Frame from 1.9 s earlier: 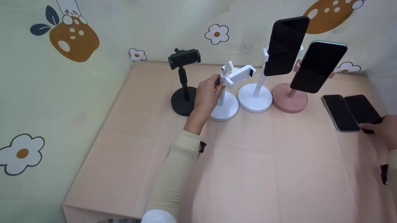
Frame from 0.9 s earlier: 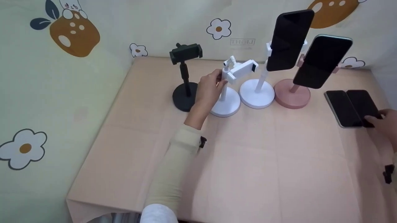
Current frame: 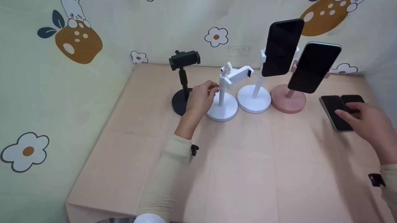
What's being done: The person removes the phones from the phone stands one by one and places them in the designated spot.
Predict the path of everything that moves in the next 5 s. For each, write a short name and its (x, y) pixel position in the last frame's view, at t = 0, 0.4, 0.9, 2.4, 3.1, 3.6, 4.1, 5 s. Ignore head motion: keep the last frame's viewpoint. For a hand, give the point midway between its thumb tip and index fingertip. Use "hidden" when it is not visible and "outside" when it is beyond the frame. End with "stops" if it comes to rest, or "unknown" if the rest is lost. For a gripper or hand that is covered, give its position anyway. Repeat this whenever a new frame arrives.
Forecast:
tall white phone stand: (259, 82) (259, 82) (259, 82) (258, 85) (260, 91) (259, 100) (256, 107) (243, 116)
large black smartphone: (282, 48) (282, 48) (282, 48) (280, 54) (280, 59) (284, 65) (282, 74) (269, 84)
left hand: (216, 89) (230, 99) (253, 82) (260, 76) (262, 82) (263, 91) (260, 101) (246, 114)
right hand: (341, 109) (327, 109) (312, 108) (305, 109) (302, 107) (299, 107) (296, 105) (280, 105)

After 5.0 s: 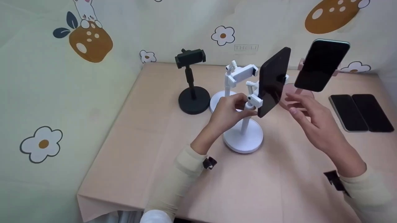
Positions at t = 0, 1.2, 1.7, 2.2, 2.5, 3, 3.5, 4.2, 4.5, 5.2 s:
large black smartphone: (273, 82) (271, 89) (269, 88) (269, 88) stops
left hand: (251, 112) (247, 116) (248, 117) (249, 113) (241, 105) (260, 110) (259, 110) (257, 108) (257, 108) (260, 111)
right hand: (286, 103) (258, 109) (259, 108) (259, 109) (259, 108) (260, 109) (262, 108) (261, 108) (261, 108) (263, 110)

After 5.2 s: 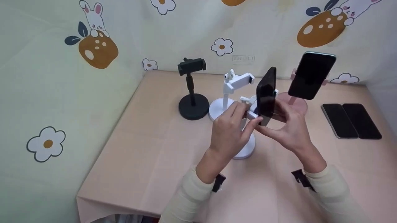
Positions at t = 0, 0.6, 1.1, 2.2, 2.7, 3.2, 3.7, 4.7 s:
tall white phone stand: (243, 123) (241, 122) (240, 122) (241, 121) (240, 121) (241, 121) (244, 119) (259, 110)
large black smartphone: (266, 96) (264, 100) (271, 105) (306, 101) (314, 102) (320, 105) (326, 108) (337, 113)
left hand: (255, 115) (250, 115) (247, 116) (239, 116) (240, 121) (240, 121) (244, 119) (260, 109)
right hand: (258, 115) (256, 119) (262, 122) (292, 118) (299, 119) (306, 122) (314, 125) (322, 129)

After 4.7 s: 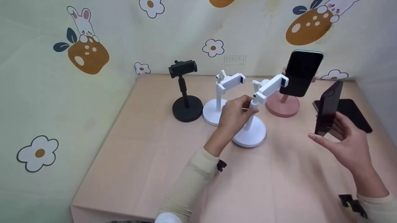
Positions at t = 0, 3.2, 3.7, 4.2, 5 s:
tall white phone stand: (252, 109) (258, 96) stops
large black smartphone: (329, 108) hidden hidden (352, 152) (351, 152)
left hand: (254, 108) (258, 93) (258, 92) (258, 92) (274, 104)

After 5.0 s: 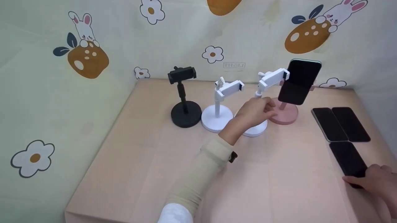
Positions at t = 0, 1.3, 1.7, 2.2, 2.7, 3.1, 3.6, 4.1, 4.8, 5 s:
pink phone stand: (283, 107) (284, 109) (284, 109) (285, 109) (285, 111) (283, 110) (288, 113) (292, 120) (268, 131) (258, 133)
green-edged smartphone: (300, 82) (299, 82) (300, 82) (300, 82) (302, 90) (302, 92) (311, 98) (326, 109) (305, 131) (294, 135)
left hand: (272, 112) (282, 93) (285, 96) (285, 94) (287, 89) (285, 93) (293, 96) (296, 109) (271, 128) (262, 131)
right hand: (360, 181) (359, 168) (356, 165) (356, 165) (357, 165) (357, 166) (352, 165) (348, 161) (332, 153) (326, 150)

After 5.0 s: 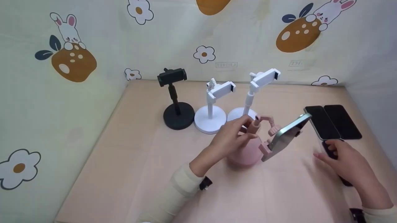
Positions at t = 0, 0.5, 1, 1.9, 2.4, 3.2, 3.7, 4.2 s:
pink phone stand: (251, 134) (232, 137) (225, 138) (224, 138) (225, 134) stops
green-edged smartphone: (286, 137) (262, 136) (254, 133) (254, 132) (253, 129) (251, 129) (256, 131) (257, 132)
left hand: (255, 132) (234, 135) (226, 138) (230, 133) (241, 147) (237, 152) (237, 151) (240, 146)
right hand: (319, 149) (302, 144) (282, 139) (247, 141) (244, 142) (243, 143) (246, 147) (247, 147)

